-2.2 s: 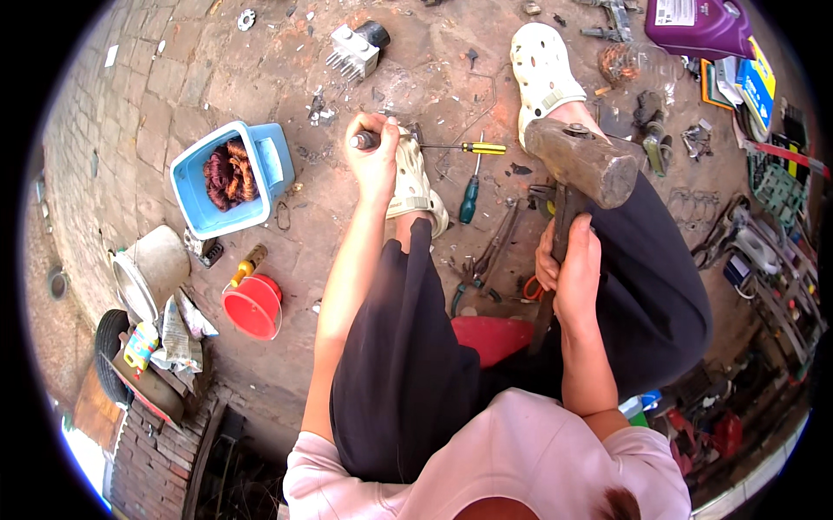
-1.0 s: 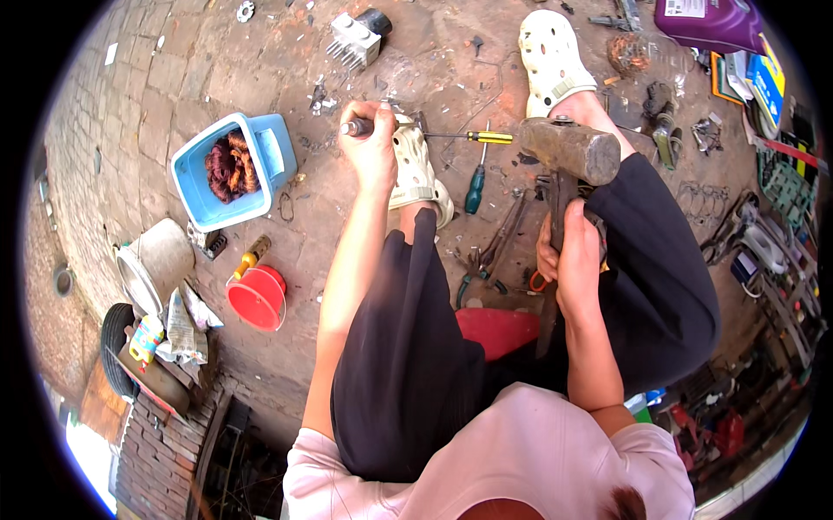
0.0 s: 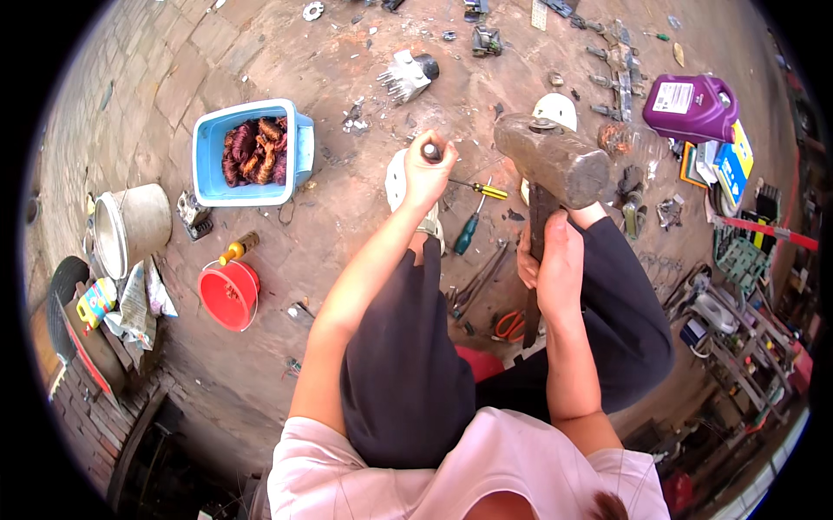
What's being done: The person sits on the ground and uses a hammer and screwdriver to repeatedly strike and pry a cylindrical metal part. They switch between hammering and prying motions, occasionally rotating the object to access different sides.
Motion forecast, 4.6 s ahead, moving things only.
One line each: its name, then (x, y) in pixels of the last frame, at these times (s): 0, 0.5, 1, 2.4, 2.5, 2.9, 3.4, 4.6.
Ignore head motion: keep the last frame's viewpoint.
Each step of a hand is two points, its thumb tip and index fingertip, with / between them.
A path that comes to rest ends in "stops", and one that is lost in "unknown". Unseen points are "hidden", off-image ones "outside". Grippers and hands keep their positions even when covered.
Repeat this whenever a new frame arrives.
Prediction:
heavy hammer with wooden handle: (547, 192) (495, 192) (502, 201) (503, 237) (487, 241) (488, 251) (484, 274) hidden
dark brown-handled flat screwdriver: (431, 153) (453, 159) (458, 167) (412, 130) (409, 128) (393, 139) (379, 149) (402, 519)
yellow and black screwdriver: (479, 188) (479, 188) (479, 188) (479, 188) (479, 188) (479, 188) (467, 189) outside
cylindrical metal motor housing: (437, 164) (437, 164) (437, 164) (437, 164) (437, 164) (437, 164) (437, 164) (463, 305)
left hand: (453, 145)/(439, 154) (473, 152)/(461, 150) (470, 179)/(461, 171) (436, 120)/(419, 131) (432, 114)/(416, 126) (394, 112)/(383, 124) (355, 120)/(349, 132) outside/(508, 418)
right hand: (559, 211)/(531, 247) (512, 218)/(502, 243) (513, 227)/(498, 259) (503, 246)/(493, 274) (489, 252)/(490, 274) (485, 250)/(503, 247) (459, 198)/(467, 194) (552, 481)/(555, 450)

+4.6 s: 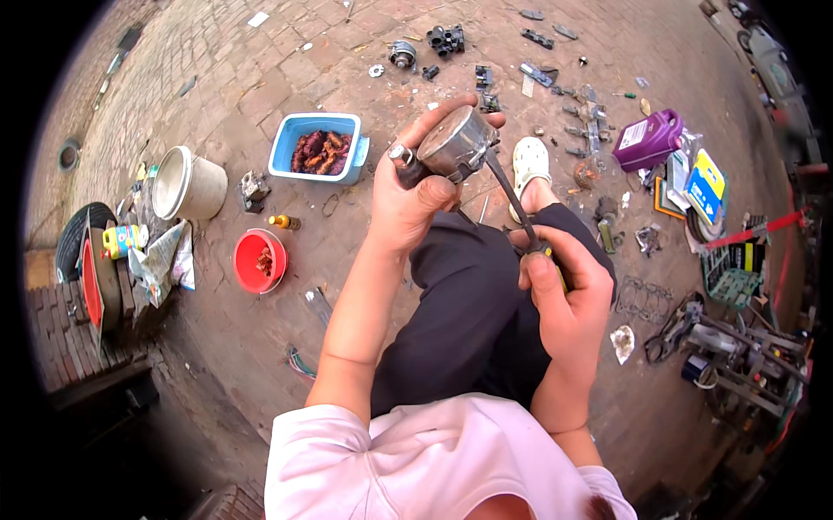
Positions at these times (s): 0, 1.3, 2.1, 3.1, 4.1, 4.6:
dark brown-handled flat screwdriver: (411, 168) (330, 413) (328, 408) (335, 382) (307, 421) (355, 403)
yellow and black screwdriver: (530, 235) (466, 460) (462, 448) (456, 437) (441, 468) (453, 439)
cylindrical metal motor housing: (457, 143) (394, 296) (393, 293) (400, 276) (368, 303) (420, 282)
left hand: (456, 188)/(465, 97) (406, 451)/(345, 317) (411, 438)/(337, 319) (420, 382)/(336, 310) (391, 458)/(305, 326) (448, 406)/(342, 334)
right hand: (530, 256)/(526, 238) (489, 434)/(448, 417) (486, 419)/(442, 409) (483, 400)/(434, 409) (451, 357)/(393, 377) (408, 350)/(380, 327)

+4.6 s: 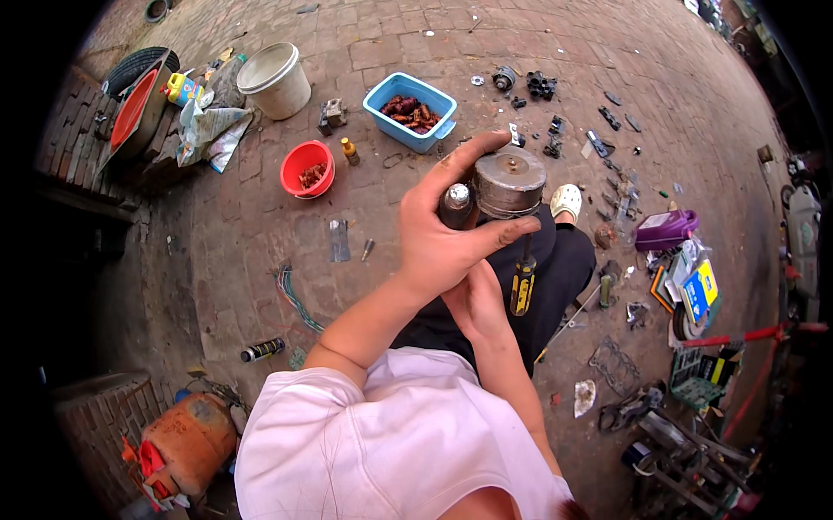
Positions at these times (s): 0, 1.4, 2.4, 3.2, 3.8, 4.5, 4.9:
dark brown-handled flat screwdriver: (457, 207) (506, 238) (487, 251) (485, 248) (487, 248) (487, 257) (490, 255)
yellow and black screwdriver: (526, 260) (352, 245) (355, 260) (357, 231) (384, 253) (399, 286) (411, 284)
cylindrical metal motor housing: (509, 182) (432, 155) (434, 156) (432, 150) (437, 152) (422, 164) (418, 165)
left hand: (531, 230)/(499, 139) (378, 135)/(457, 133) (386, 146)/(450, 143) (380, 130)/(449, 153) (390, 133)/(451, 155) (401, 150)/(428, 137) (416, 168)/(422, 138)
right hand: (463, 242)/(440, 225) (511, 243)/(490, 228) (492, 263)/(475, 247) (489, 257)/(475, 244) (488, 257)/(477, 243) (489, 266)/(483, 251) (492, 267)/(493, 246)

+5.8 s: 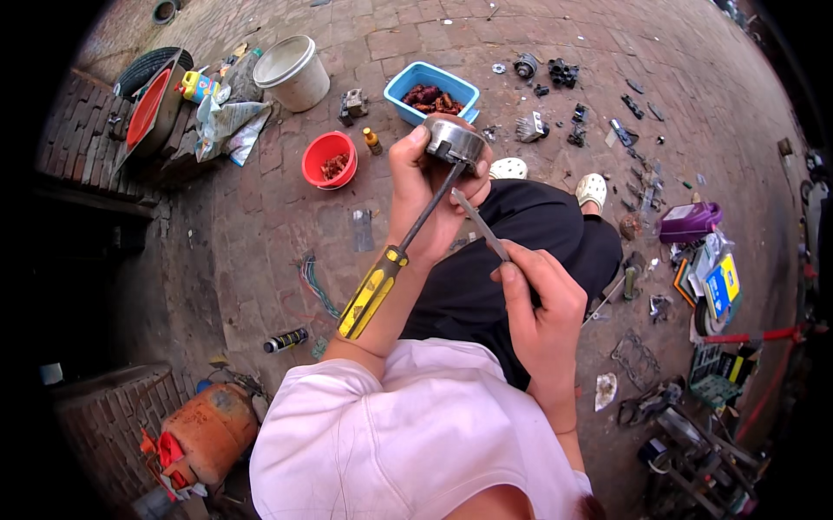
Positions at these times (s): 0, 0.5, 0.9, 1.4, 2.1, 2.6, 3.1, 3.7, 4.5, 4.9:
dark brown-handled flat screwdriver: (502, 255) (499, 255) (558, 270) (563, 303) (545, 272) (502, 281) (504, 278) (503, 274) (488, 253) (481, 259)
yellow and black screwdriver: (397, 253) (386, 202) (457, 206) (498, 218) (485, 218) (475, 257) (475, 261) (476, 254) (458, 233) (442, 246)
cylindrical metal motor housing: (454, 144) (444, 136) (446, 140) (444, 147) (432, 145) (469, 163) (472, 166) (463, 162) (404, 143) (368, 158)
left hand: (412, 121)/(474, 126) (409, 118)/(464, 135) (416, 124)/(455, 135) (418, 125)/(455, 130) (404, 116)/(442, 119) (466, 136)/(486, 138) (481, 153)/(489, 151) (471, 144)/(483, 149) (374, 116)/(410, 94) (363, 155)/(368, 112)
right hand: (508, 266)/(506, 243) (501, 263)/(499, 243) (467, 291)/(522, 204) (491, 269)/(518, 232) (492, 271)/(507, 228) (484, 262)/(457, 286) (489, 255)/(468, 298) (490, 246)/(470, 296) (468, 226)/(455, 268) (450, 239)/(442, 279)

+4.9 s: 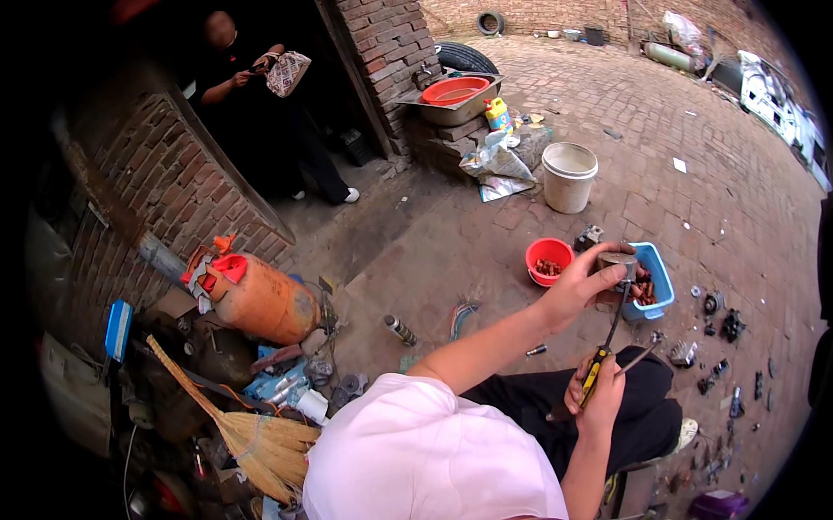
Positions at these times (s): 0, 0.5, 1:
dark brown-handled flat screwdriver: (616, 376) (623, 385) (685, 462)
yellow and black screwdriver: (604, 351) (613, 367) (610, 438)
cylindrical metal motor housing: (616, 269) (646, 285) (644, 432)
left hand: (621, 264)/(630, 247) (633, 264)/(659, 289) (637, 444)/(645, 435)
right hand: (612, 350)/(585, 371) (630, 370)/(593, 385) (701, 452)/(683, 416)

